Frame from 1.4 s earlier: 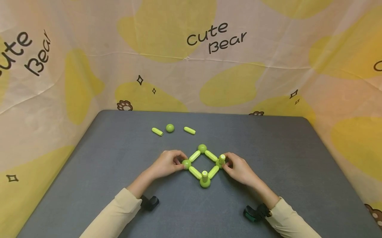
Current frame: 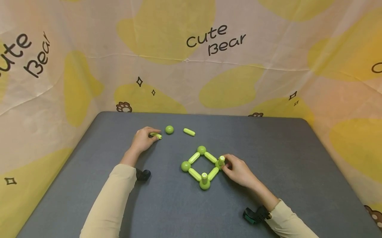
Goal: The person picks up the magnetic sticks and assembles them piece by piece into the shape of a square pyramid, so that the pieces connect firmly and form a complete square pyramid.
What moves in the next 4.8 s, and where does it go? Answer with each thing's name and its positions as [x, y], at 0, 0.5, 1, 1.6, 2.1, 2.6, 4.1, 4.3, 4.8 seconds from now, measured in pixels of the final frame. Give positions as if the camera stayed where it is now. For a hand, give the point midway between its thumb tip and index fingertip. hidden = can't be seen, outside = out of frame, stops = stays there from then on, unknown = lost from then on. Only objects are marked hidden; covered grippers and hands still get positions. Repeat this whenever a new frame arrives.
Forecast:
light green magnetic stick: [156, 136] [156, 138] [162, 140] [172, 146] [180, 153] [185, 159] [188, 170] stops
left hand: [157, 134] [157, 138] [162, 140] [171, 147] [179, 155] [184, 160] [187, 176] [187, 176] [181, 155]

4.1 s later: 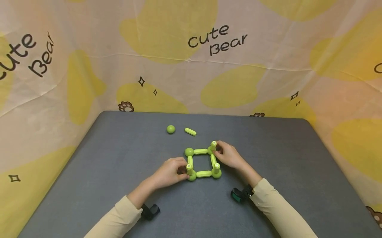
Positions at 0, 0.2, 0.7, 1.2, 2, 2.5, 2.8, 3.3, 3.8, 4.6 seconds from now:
light green magnetic stick: [189, 169] [191, 170] [191, 170] [191, 170] [195, 172] [197, 172] [197, 172] [199, 171] stops
light green magnetic stick: [190, 132] [190, 132] [190, 132] [190, 132] [191, 132] [192, 132] [191, 134] [193, 135] [195, 143] [192, 148]
left hand: [188, 176] [188, 175] [183, 154] [185, 138] [192, 131] [192, 133] [192, 134] [194, 136] [195, 144] [191, 150]
right hand: [211, 150] [211, 150] [218, 158] [217, 171] [217, 170] [219, 169] [219, 169] [220, 167] stops

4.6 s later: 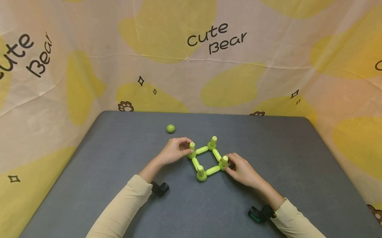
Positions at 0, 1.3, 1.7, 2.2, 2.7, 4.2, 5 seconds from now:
light green magnetic stick: [201, 171] [199, 172] [193, 169] [191, 167] [191, 168] [199, 163] [199, 162]
left hand: [191, 149] [188, 152] [190, 148] [192, 145] [183, 156] [197, 164] [198, 162]
right hand: [221, 165] [220, 164] [218, 168] [218, 171] [217, 169] [210, 164] [208, 164]

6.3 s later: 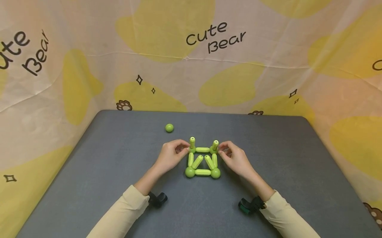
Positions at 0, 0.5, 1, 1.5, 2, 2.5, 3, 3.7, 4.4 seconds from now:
light green magnetic stick: [192, 142] [193, 143] [195, 144] [197, 149] stops
left hand: [187, 148] [189, 141] [194, 145] [196, 150] [197, 151] [197, 152] [197, 152] [196, 152] [180, 138]
right hand: [217, 150] [215, 146] [211, 148] [209, 151] [207, 153] [207, 153] [207, 153] [211, 149] [213, 152]

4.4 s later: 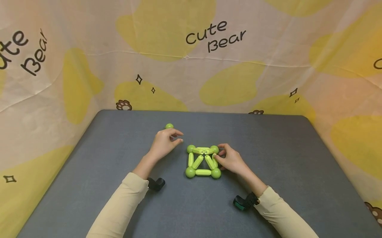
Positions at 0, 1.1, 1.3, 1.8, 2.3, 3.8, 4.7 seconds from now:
green magnetic ball: [169, 127] [170, 127] [170, 127] [181, 131] [196, 141] [204, 153] [203, 152]
left hand: [180, 138] [169, 125] [169, 126] [180, 129] [196, 142] [204, 154] [197, 162]

